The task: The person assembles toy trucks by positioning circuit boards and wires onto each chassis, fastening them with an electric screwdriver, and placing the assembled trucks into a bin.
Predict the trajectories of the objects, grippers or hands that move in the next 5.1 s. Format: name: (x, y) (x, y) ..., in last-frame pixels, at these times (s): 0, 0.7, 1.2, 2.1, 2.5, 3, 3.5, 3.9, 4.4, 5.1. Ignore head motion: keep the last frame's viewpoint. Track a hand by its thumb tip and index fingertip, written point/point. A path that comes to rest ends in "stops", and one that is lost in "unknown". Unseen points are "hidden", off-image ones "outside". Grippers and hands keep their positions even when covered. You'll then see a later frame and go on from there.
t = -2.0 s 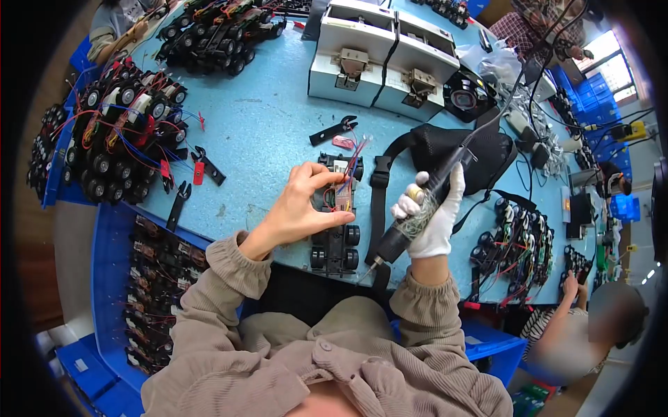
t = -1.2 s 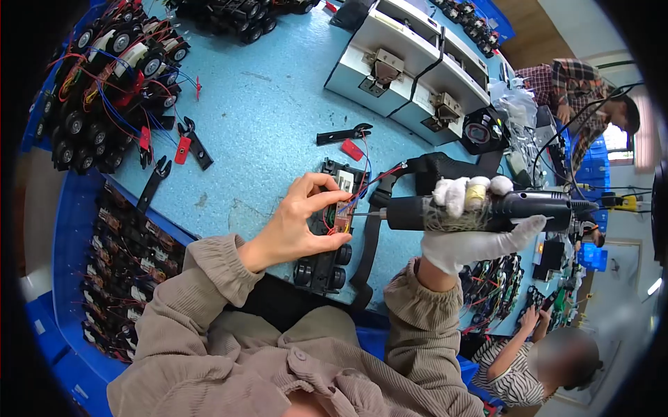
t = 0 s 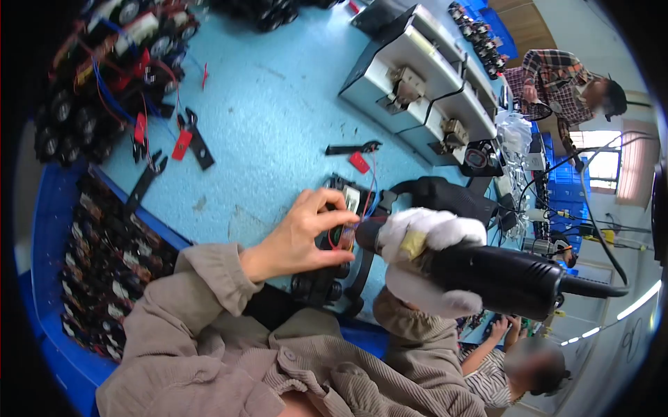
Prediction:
black electric screwdriver: (459, 266) (489, 83) (502, 282) (469, 269) (440, 297) (491, 278) (478, 272) (484, 276) (476, 289) (478, 304)
black toy truck chassis with wires: (334, 240) (340, 228) (340, 242) (336, 245) (341, 246) (303, 75) (325, 16) (305, 0) outside hidden
left hand: (347, 257)/(354, 220) (348, 254)/(356, 216) (340, 255)/(357, 219) (338, 255)/(358, 223) (350, 262)/(357, 220) (329, 74)/(304, 21) (336, 22)/(342, 6) (316, 2)/outside outside (470, 163)/(487, 147)
right hand: (478, 323)/(441, 233) (526, 92)/(476, 64) (558, 338)/(537, 275) (501, 320)/(448, 253) (413, 334)/(404, 283) (519, 284)/(491, 271) (508, 270)/(484, 260) (515, 278)/(487, 266) (524, 281)/(504, 264) (485, 301)/(475, 301)

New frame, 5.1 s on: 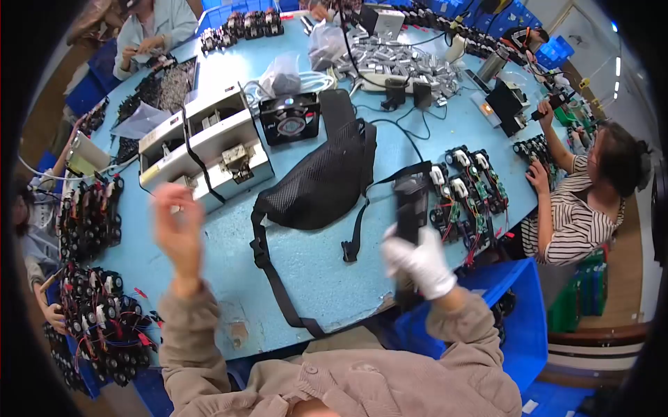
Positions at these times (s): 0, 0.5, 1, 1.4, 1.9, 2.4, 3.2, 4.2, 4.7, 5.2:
black electric screwdriver: (409, 235) (273, 319) (218, 288) (231, 281) stops
black waist bag: (322, 182) (322, 182) (320, 183) (313, 188) (313, 194) (330, 206) (425, 300) (539, 381) hidden hidden
left hand: (197, 215)/(186, 197) (285, 319)/(286, 300) (219, 268)/(209, 263) (194, 237)/(148, 211) (262, 234)/(252, 228) (267, 232)/(266, 238) (544, 363)/(500, 304) unknown
right hand: (383, 244)/(388, 245) (321, 311)/(311, 292) (367, 205)/(374, 189) (395, 170)/(385, 162) (358, 131)/(360, 147) (391, 80)/(405, 104) (530, 191)/(444, 254) (594, 349)/(588, 348) unknown

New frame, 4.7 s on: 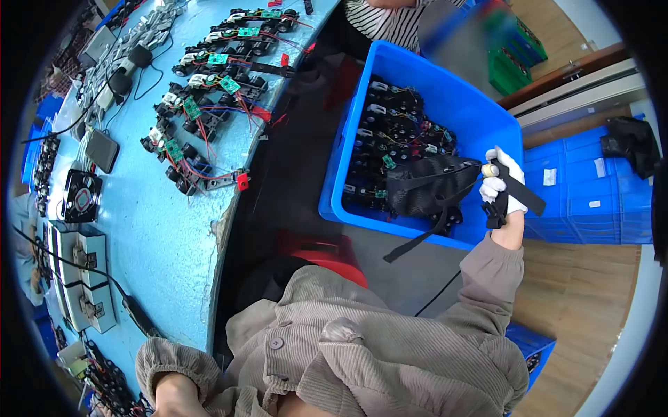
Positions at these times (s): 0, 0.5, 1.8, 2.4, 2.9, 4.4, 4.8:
black electric screwdriver: (142, 320) (142, 320) (142, 320) (142, 320) (142, 320) (147, 336) (146, 272)
black toy truck chassis with wires: (174, 160) (174, 160) (174, 160) (174, 160) (174, 160) (179, 223) (103, 231)
blue plastic bin of truck chassis: (417, 146) (417, 146) (374, 154) (353, 162) (329, 195) stops

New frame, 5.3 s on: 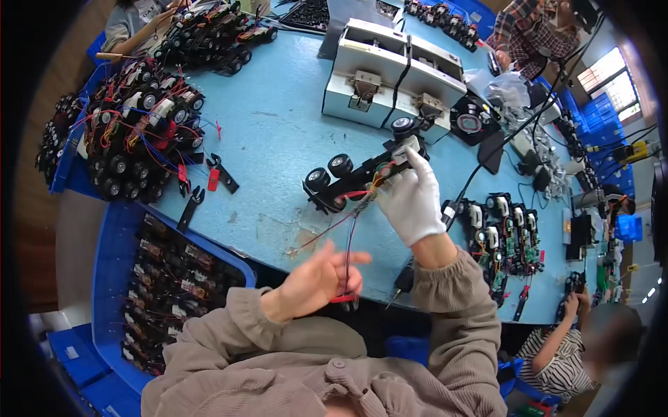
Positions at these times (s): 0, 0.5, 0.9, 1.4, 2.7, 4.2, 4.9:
black electric screwdriver: (438, 227) (438, 227) (438, 227) (438, 227) (434, 248) (479, 98) (419, 145)
black toy truck chassis with wires: (365, 172) (356, 229) (339, 227) (343, 226) (341, 215) (352, 200) (361, 195)
left hand: (338, 247)/(371, 267) (329, 98)/(352, 127) (301, 125)/(304, 121) (322, 180)/(326, 175) (335, 226)/(338, 226) (348, 188)/(338, 178) (349, 186)/(339, 174)
right hand: (401, 160)/(384, 157) (364, 235)/(379, 197) (329, 243)/(361, 184) (353, 193)/(373, 161) (428, 238)/(437, 225) (476, 73)/(470, 85) (452, 140)/(424, 130)

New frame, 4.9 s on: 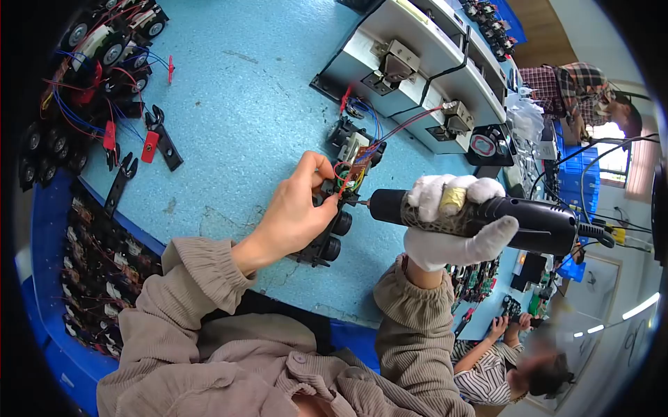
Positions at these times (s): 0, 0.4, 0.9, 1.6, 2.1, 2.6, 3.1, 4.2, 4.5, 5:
black electric screwdriver: (472, 218) (463, 207) (473, 264) (509, 227) (474, 263) (455, 238) (545, 146) (504, 275) (494, 255) (489, 246)
black toy truck chassis with wires: (339, 193) (337, 191) (344, 209) (350, 221) (343, 227) (340, 225) (343, 224) (345, 236) stops
left hand: (336, 196)/(326, 176) (334, 197)/(327, 174) (341, 217)/(333, 180) (371, 187)/(365, 177) (371, 191)/(361, 178) (360, 201)/(353, 182) (347, 204)/(346, 187) (355, 253)/(362, 213) (354, 253)/(362, 212) (349, 251)/(361, 210)
right hand: (512, 231)/(481, 193) (482, 207)/(452, 181) (475, 267)/(449, 226) (557, 232)/(529, 206) (481, 276)/(461, 240) (423, 226)/(406, 206) (587, 170)/(540, 118) (554, 317)/(531, 267) (540, 291)/(508, 238) (529, 278)/(493, 224)

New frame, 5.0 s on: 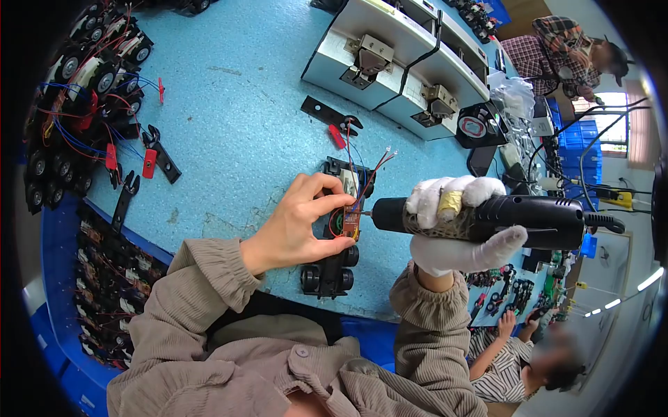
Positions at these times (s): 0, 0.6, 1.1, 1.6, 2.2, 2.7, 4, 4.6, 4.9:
black electric screwdriver: (477, 219) (461, 208) (510, 91) (521, 123) (483, 256) (484, 265) (514, 265) (470, 262) (465, 264)
black toy truck chassis with wires: (336, 228) (333, 222) (332, 221) (336, 225) (343, 231) (333, 237) outside outside outside
left hand: (344, 242)/(351, 201) (344, 240)/(351, 199) (345, 242)/(350, 202) (346, 243)/(351, 201) (342, 245)/(354, 204) (343, 245)/(353, 207) outside outside unknown
right hand: (522, 247)/(476, 196) (492, 246)/(457, 194) (574, 119)/(502, 78) (592, 127)/(536, 100) (532, 290)/(489, 241) (486, 293)/(452, 237) (512, 251)/(505, 256) (459, 254)/(463, 254) (448, 257)/(453, 255)

